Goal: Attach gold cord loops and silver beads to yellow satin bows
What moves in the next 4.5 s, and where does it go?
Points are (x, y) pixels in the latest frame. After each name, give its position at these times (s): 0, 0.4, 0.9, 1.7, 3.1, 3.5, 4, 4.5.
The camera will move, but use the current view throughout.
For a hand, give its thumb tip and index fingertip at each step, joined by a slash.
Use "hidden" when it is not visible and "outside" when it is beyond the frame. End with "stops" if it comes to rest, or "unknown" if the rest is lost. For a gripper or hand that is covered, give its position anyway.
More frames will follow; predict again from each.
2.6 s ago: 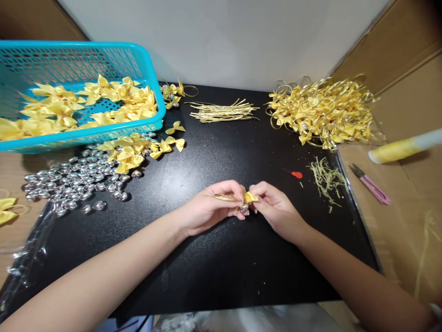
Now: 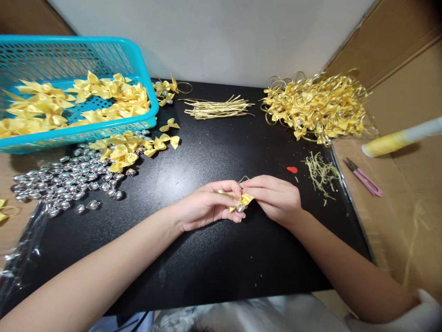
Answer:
yellow satin bow with gold loop and silver bead: (244, 200) (243, 196) (241, 191) (242, 189) stops
left hand: (244, 207)/(240, 201) (244, 198)/(239, 195) (242, 194)/(235, 190) (244, 192)/(237, 191) (243, 190)/(233, 187) (246, 190)/(232, 187) (246, 190)/(238, 185) (244, 187)/(236, 182)

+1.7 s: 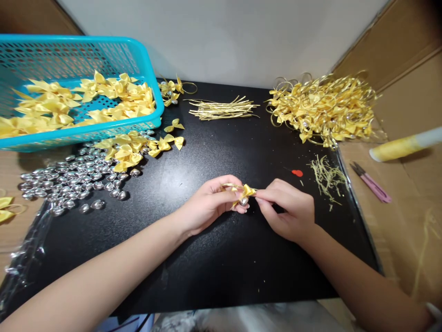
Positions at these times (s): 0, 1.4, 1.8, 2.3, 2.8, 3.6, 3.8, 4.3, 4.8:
left hand: (249, 196)/(242, 194) (248, 193)/(237, 190) (251, 193)/(237, 190) (251, 194)/(243, 188) (249, 191)/(241, 186) (250, 193)/(235, 190) (252, 193)/(236, 190) (249, 192)/(244, 186) (249, 193)/(246, 184)

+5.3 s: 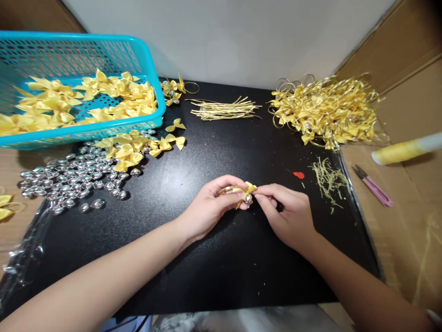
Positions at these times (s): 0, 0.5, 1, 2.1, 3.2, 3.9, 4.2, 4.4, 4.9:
left hand: (251, 194)/(247, 190) (253, 198)/(248, 196) (252, 196)/(246, 194) (256, 199)/(244, 202) (255, 198)/(238, 193) (250, 196)/(245, 192) (253, 199)/(245, 195) stops

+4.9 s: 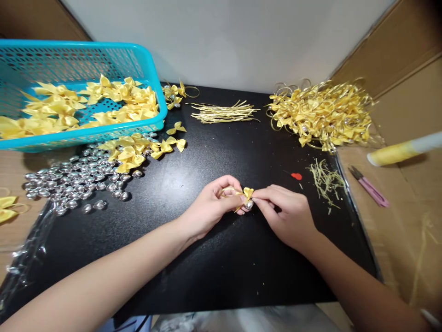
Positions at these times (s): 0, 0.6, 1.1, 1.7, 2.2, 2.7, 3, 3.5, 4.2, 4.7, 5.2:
yellow satin bow with gold loop and silver bead: (248, 196) (247, 193) (247, 195) (241, 185) (242, 184) (239, 183) (240, 183) (243, 186) (244, 189) (243, 192) (248, 195)
needle with yellow thread: hidden hidden (253, 198) (291, 194) (307, 180) (316, 203) (329, 201) (286, 214) (266, 209) (301, 218) (320, 207)
left hand: (253, 199)/(241, 195) (252, 197)/(238, 192) (249, 197)/(239, 198) (245, 186)/(229, 185) (247, 186)/(244, 177) (246, 184)/(244, 183) (244, 184)/(244, 182) (244, 188)/(243, 178) (250, 193)/(249, 180) (247, 195)/(252, 195) (242, 197)/(254, 199)
right hand: (257, 197)/(250, 202) (256, 194)/(252, 199) (253, 196)/(249, 196) (322, 200)/(327, 202) (329, 182)/(343, 176) (382, 214)/(402, 218) (412, 212)/outside (330, 205)/(329, 210) (281, 191)/(278, 192) (379, 200)/(383, 206) (404, 197)/(425, 200)

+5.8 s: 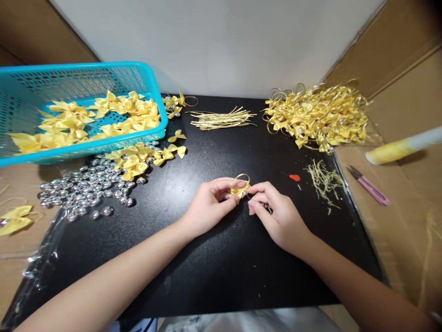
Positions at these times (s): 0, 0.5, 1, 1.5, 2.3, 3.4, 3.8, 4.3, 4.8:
left hand: (243, 198)/(249, 187) (240, 193)/(249, 187) (244, 195)/(247, 183) (244, 197)/(249, 185) (243, 196)/(248, 183) (247, 201)/(250, 190) (236, 186)/(235, 193) (240, 195)/(238, 195) (240, 192)/(239, 197)
right hand: (252, 201)/(248, 198) (251, 201)/(252, 207) (252, 200)/(253, 207) (251, 200)/(251, 207) (251, 200)/(253, 208) (248, 200)/(247, 205) stops

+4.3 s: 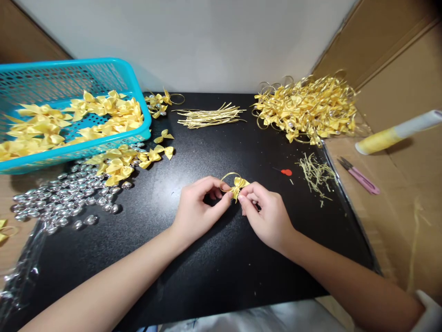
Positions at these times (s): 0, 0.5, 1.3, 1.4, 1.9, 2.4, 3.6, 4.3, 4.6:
left hand: (232, 194)/(229, 194) (231, 191)/(230, 196) (230, 191)/(230, 195) (230, 192)/(230, 196) (232, 192)/(232, 195) (232, 192)/(230, 195) (236, 190)/(233, 192) (235, 198)/(236, 200) (237, 192)/(235, 196)
right hand: (242, 197)/(241, 202) (242, 197)/(241, 203) (241, 197)/(241, 204) (241, 197)/(241, 204) (240, 196)/(241, 203) (241, 197)/(241, 202) (245, 192)/(241, 197) (241, 191)/(238, 192) (249, 190)/(243, 196)

